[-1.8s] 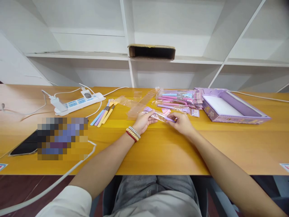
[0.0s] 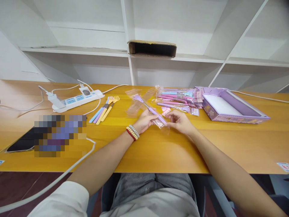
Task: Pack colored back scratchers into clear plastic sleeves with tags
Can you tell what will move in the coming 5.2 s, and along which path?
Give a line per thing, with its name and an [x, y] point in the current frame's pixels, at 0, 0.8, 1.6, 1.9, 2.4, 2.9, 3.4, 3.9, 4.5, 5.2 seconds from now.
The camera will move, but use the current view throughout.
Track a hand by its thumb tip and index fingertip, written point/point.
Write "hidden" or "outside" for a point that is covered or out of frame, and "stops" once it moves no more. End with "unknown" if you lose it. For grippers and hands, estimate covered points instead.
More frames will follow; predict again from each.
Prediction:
purple back scratcher: [150, 110] [151, 111] [154, 112] [155, 112] [155, 113] [155, 114] [155, 113] [155, 114] stops
clear plastic sleeve: [147, 108] [150, 111] [153, 111] [154, 112] [154, 113] stops
left hand: [158, 115]/[155, 110] [161, 117]/[158, 117] [160, 123]/[161, 117] [162, 124]/[163, 119] [164, 128]/[161, 121] [164, 129]/[162, 123] [163, 127]/[162, 124] [160, 124]/[164, 126] [163, 121]/[164, 124] [162, 123]/[158, 121]
right hand: [165, 125]/[166, 117] [163, 129]/[160, 121] [165, 126]/[161, 119] [170, 130]/[164, 122] [168, 129]/[167, 127] [175, 117]/[175, 115] [177, 116]/[177, 114] [170, 126]/[169, 121] [167, 127]/[168, 127] [166, 125]/[167, 126]

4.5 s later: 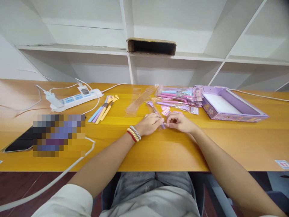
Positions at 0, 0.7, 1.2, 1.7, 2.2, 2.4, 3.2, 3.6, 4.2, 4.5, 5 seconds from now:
purple back scratcher: [156, 113] [156, 115] [155, 114] [155, 114] [156, 113] [156, 114] [160, 107] [164, 105] [165, 105] [165, 106] [170, 110]
clear plastic sleeve: [155, 112] [155, 113] [154, 112] [154, 112] [155, 111] [155, 112] [159, 105] [164, 100] [165, 100] [165, 102] [171, 108]
left hand: [163, 120]/[164, 123] [162, 122]/[158, 120] [161, 122]/[154, 127] [162, 122]/[156, 119] [162, 126]/[159, 124] [163, 124]/[159, 121] [165, 121]/[160, 122] [164, 121]/[160, 119] [165, 121]/[160, 118] [164, 122]/[160, 120] [166, 120]/[163, 120]
right hand: [167, 126]/[168, 126] [166, 124]/[167, 125] [164, 124]/[167, 126] [163, 125]/[167, 126] [164, 124]/[167, 126] [163, 124]/[166, 126] [164, 121]/[167, 125] [165, 122]/[171, 126] [166, 123]/[169, 128] [165, 123]/[168, 129] [167, 120]/[175, 128]

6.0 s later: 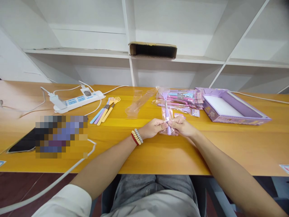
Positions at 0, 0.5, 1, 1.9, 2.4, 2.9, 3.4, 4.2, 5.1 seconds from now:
purple back scratcher: [167, 113] [166, 115] [166, 114] [163, 127] [163, 131] [163, 132] [163, 133] [160, 134] [159, 136]
clear plastic sleeve: [167, 111] [166, 113] [165, 112] [163, 127] [164, 132] [164, 133] [164, 136] [162, 139] [161, 141]
left hand: [170, 126]/[165, 132] [170, 125]/[166, 135] [170, 127]/[163, 134] [165, 135]/[153, 133] [160, 122]/[160, 118] [161, 123]/[160, 114] [161, 123]/[160, 113] [161, 121]/[157, 116] [160, 122]/[158, 112]
right hand: [169, 124]/[175, 132] [171, 123]/[177, 133] [168, 123]/[174, 132] [164, 125]/[171, 130] [166, 129]/[172, 133] [167, 131]/[172, 134] [173, 122]/[174, 124] [182, 121]/[183, 119] [180, 120]/[183, 120]

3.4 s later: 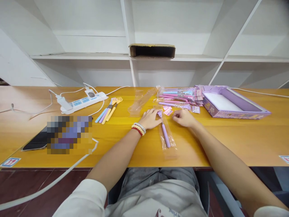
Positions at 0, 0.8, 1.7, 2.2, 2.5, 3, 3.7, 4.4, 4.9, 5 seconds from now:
purple back scratcher: [164, 129] [162, 130] [161, 132] [161, 133] [161, 133] [162, 133] [161, 133] [160, 133] stops
clear plastic sleeve: [166, 132] [164, 135] [163, 137] [163, 137] [163, 137] [163, 137] [162, 136] [161, 137] [159, 136] [158, 136]
pink-purple paper tag: hidden [184, 115] [183, 116] [185, 109] [183, 107] [172, 109] [159, 109] [163, 104] stops
left hand: [162, 119]/[160, 110] [162, 118]/[158, 113] [161, 119]/[159, 109] [161, 119]/[159, 109] [161, 119]/[159, 110] [162, 121]/[158, 110] [161, 120]/[157, 109] [161, 121]/[156, 105] stops
right hand: [174, 118]/[175, 120] [182, 117]/[183, 116] [180, 117]/[184, 117] [180, 114]/[184, 110] [184, 109]/[185, 109] [172, 110]/[171, 111] [160, 111]/[158, 111] [161, 106]/[162, 109] [161, 105]/[163, 107] [161, 105]/[162, 106]

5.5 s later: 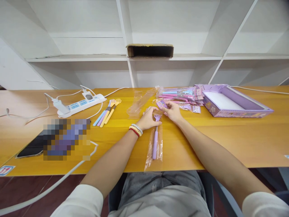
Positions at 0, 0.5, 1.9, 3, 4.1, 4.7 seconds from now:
purple back scratcher: [156, 135] [155, 139] [153, 141] stops
clear plastic sleeve: [156, 139] [154, 142] [153, 144] [153, 146] stops
pink-purple paper tag: [161, 105] [161, 106] [155, 109] stops
left hand: [161, 123]/[158, 111] [157, 113]/[153, 105] [152, 108]/[153, 108] stops
right hand: [160, 108]/[162, 107] [159, 109]/[162, 107] [160, 109]/[156, 109] [158, 110]/[159, 110] [160, 109]/[161, 110] [159, 110]/[161, 112]

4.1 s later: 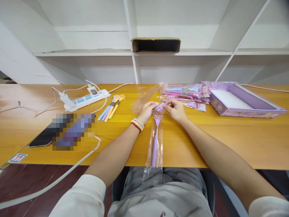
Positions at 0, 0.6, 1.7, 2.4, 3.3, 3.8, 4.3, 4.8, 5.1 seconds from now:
pink-purple paper tag: [160, 108] [159, 107] [158, 112] [157, 113] [157, 114] [158, 112] [159, 111] stops
left hand: [158, 104]/[158, 105] [158, 104]/[157, 105] [160, 110]/[157, 104] [157, 111]/[159, 107] [154, 111]/[157, 107] [158, 113]/[158, 107] [159, 113]/[161, 110] [160, 113]/[161, 111] [156, 113]/[161, 108]
right hand: [164, 105]/[165, 106] [163, 107]/[165, 109] [163, 110]/[160, 104] [162, 108]/[160, 108] [163, 114]/[160, 115] [161, 115]/[159, 108] [163, 113]/[163, 116] stops

